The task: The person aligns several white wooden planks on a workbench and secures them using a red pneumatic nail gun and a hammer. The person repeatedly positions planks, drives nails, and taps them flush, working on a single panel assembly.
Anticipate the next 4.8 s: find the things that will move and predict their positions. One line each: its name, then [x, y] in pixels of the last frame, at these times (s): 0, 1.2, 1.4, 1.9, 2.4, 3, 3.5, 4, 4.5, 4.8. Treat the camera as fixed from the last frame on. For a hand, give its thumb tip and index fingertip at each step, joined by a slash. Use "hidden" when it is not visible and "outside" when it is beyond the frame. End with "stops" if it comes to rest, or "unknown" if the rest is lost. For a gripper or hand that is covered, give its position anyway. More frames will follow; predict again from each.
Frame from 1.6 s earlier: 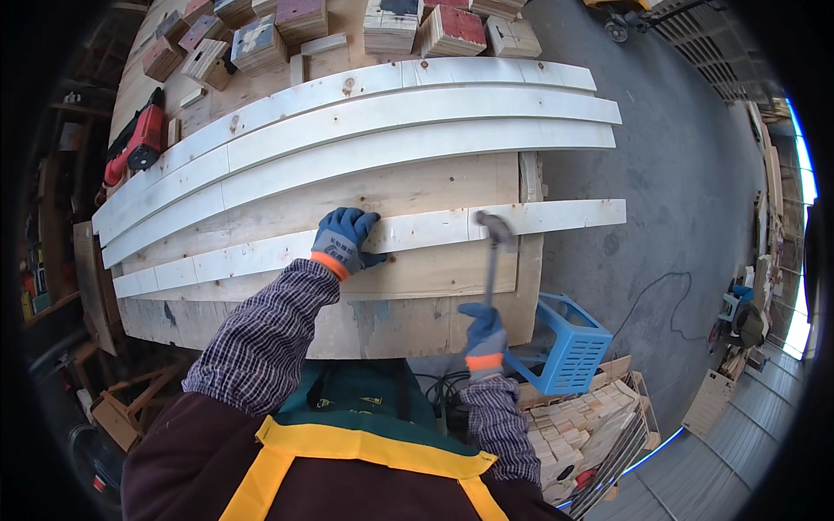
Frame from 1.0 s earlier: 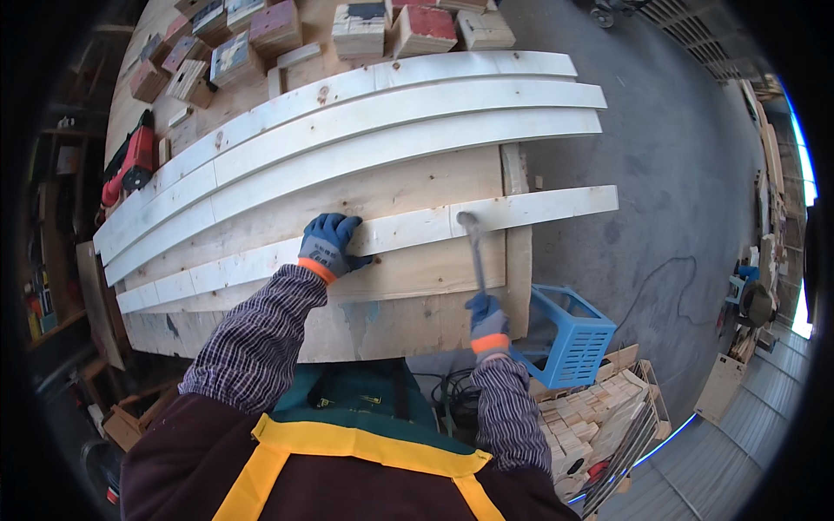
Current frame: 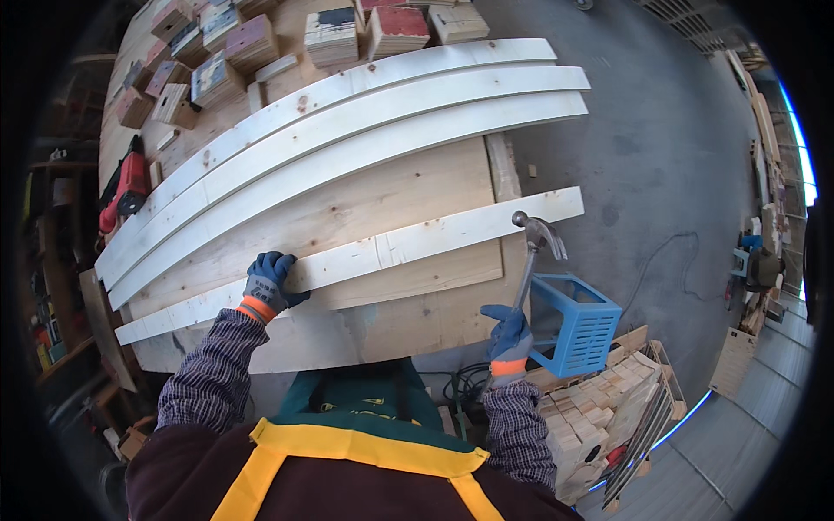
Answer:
claw hammer: [530, 264] [496, 264] [560, 260] [513, 261] [578, 272] [517, 264] [550, 261] [547, 281] [532, 282] [535, 278]
long white wooden plank: [332, 264] [342, 256] [344, 255] [345, 252] [329, 269] [300, 276] [303, 276] [300, 290] [303, 264] [308, 274]
left hand: [304, 295]/[293, 257] [375, 271]/[372, 229] [373, 270]/[371, 229] [373, 268]/[369, 227] [333, 290]/[332, 245] [303, 292]/[297, 255] [304, 295]/[297, 259] [300, 311]/[304, 274] [298, 278]/[293, 245] [305, 272]/[300, 253]
right hand: [516, 310]/[489, 314] [502, 305]/[484, 307] [537, 295]/[517, 295] [516, 292]/[502, 300] [560, 308]/[536, 312] [525, 297]/[506, 299] [527, 301]/[510, 303] [532, 319]/[505, 326] [523, 317]/[497, 321] [527, 314]/[503, 317]

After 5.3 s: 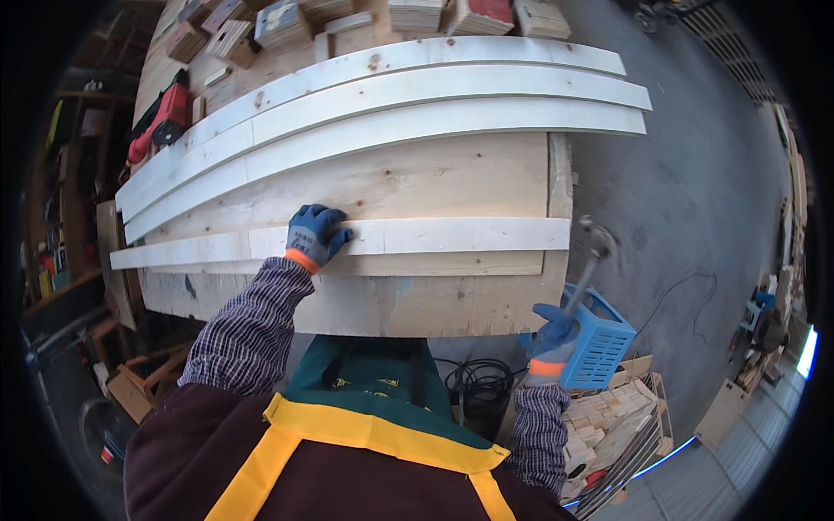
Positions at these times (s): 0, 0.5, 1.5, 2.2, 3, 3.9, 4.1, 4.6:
claw hammer: [586, 274] [478, 276] [356, 256] [278, 256] [335, 233] [283, 219] [263, 242] [385, 256]
long white wooden plank: [326, 238] [300, 241] [234, 246] [202, 247] [268, 231] [233, 240] [233, 240] [303, 236]
left hand: [347, 234]/[340, 218] [344, 225]/[345, 220] [209, 259]/[215, 260] [210, 264]/[196, 247] [290, 240]/[276, 212] [209, 235]/[203, 224] stops
right hand: [556, 316]/[539, 316] [482, 314]/[465, 319] [371, 300]/[368, 306] [292, 279]/[303, 280] [351, 284]/[358, 293] [292, 267]/[290, 271] [280, 273]/[282, 276] [390, 298]/[392, 302]

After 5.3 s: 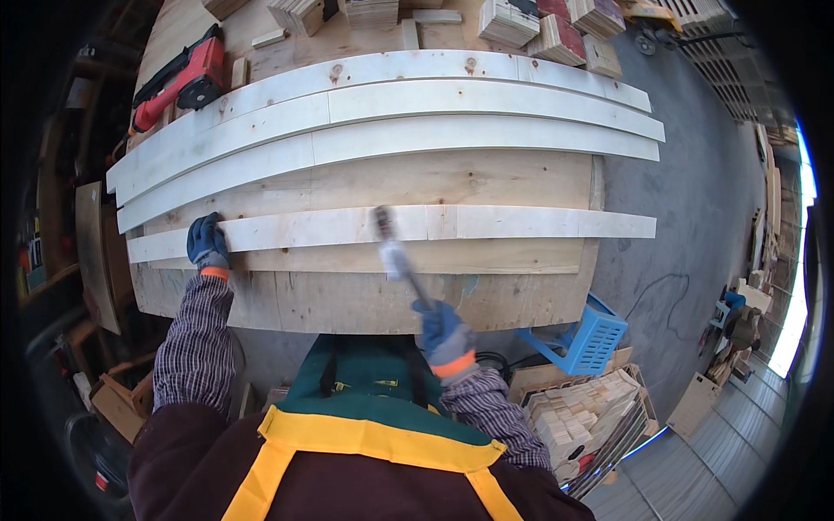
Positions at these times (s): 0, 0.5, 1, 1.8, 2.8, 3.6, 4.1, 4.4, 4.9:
claw hammer: [404, 267] [458, 254] [519, 256] [547, 265] [557, 246] [441, 293] [476, 284] [421, 269] [233, 253]
long white wooden plank: [397, 223] [398, 222] [400, 221] [409, 218] [411, 210] [363, 218] [335, 219] [329, 243] [279, 243]
left hand: [215, 229]/[214, 216] [216, 228]/[215, 215] [214, 228]/[214, 214] [213, 225]/[213, 213] [215, 221]/[215, 209] [219, 249]/[204, 212] [249, 244]/[237, 222] [286, 247]/[269, 214] [176, 250]/[176, 243]
right hand: [426, 311]/[423, 303] [468, 297]/[460, 297] [514, 301]/[499, 301] [532, 297]/[515, 298] [556, 276]/[538, 277] [426, 328]/[399, 331] [460, 320]/[433, 323] [422, 311]/[401, 322] [257, 302]/[256, 304]

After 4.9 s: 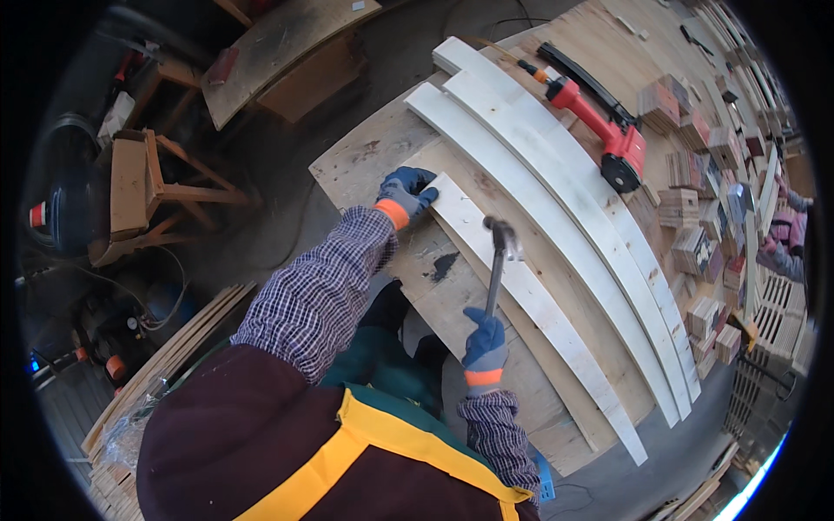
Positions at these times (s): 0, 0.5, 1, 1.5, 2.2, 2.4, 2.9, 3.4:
claw hammer: [496, 271] [514, 238] [473, 232] [475, 234] [480, 238] [460, 251] [528, 349] [517, 309]
right hand: [480, 327]/[470, 323] [491, 290]/[477, 287] [468, 278]/[461, 280] [474, 280]/[465, 285] [479, 288]/[474, 282] [464, 303]/[465, 305] [506, 380]/[497, 374] [501, 354]/[495, 347]

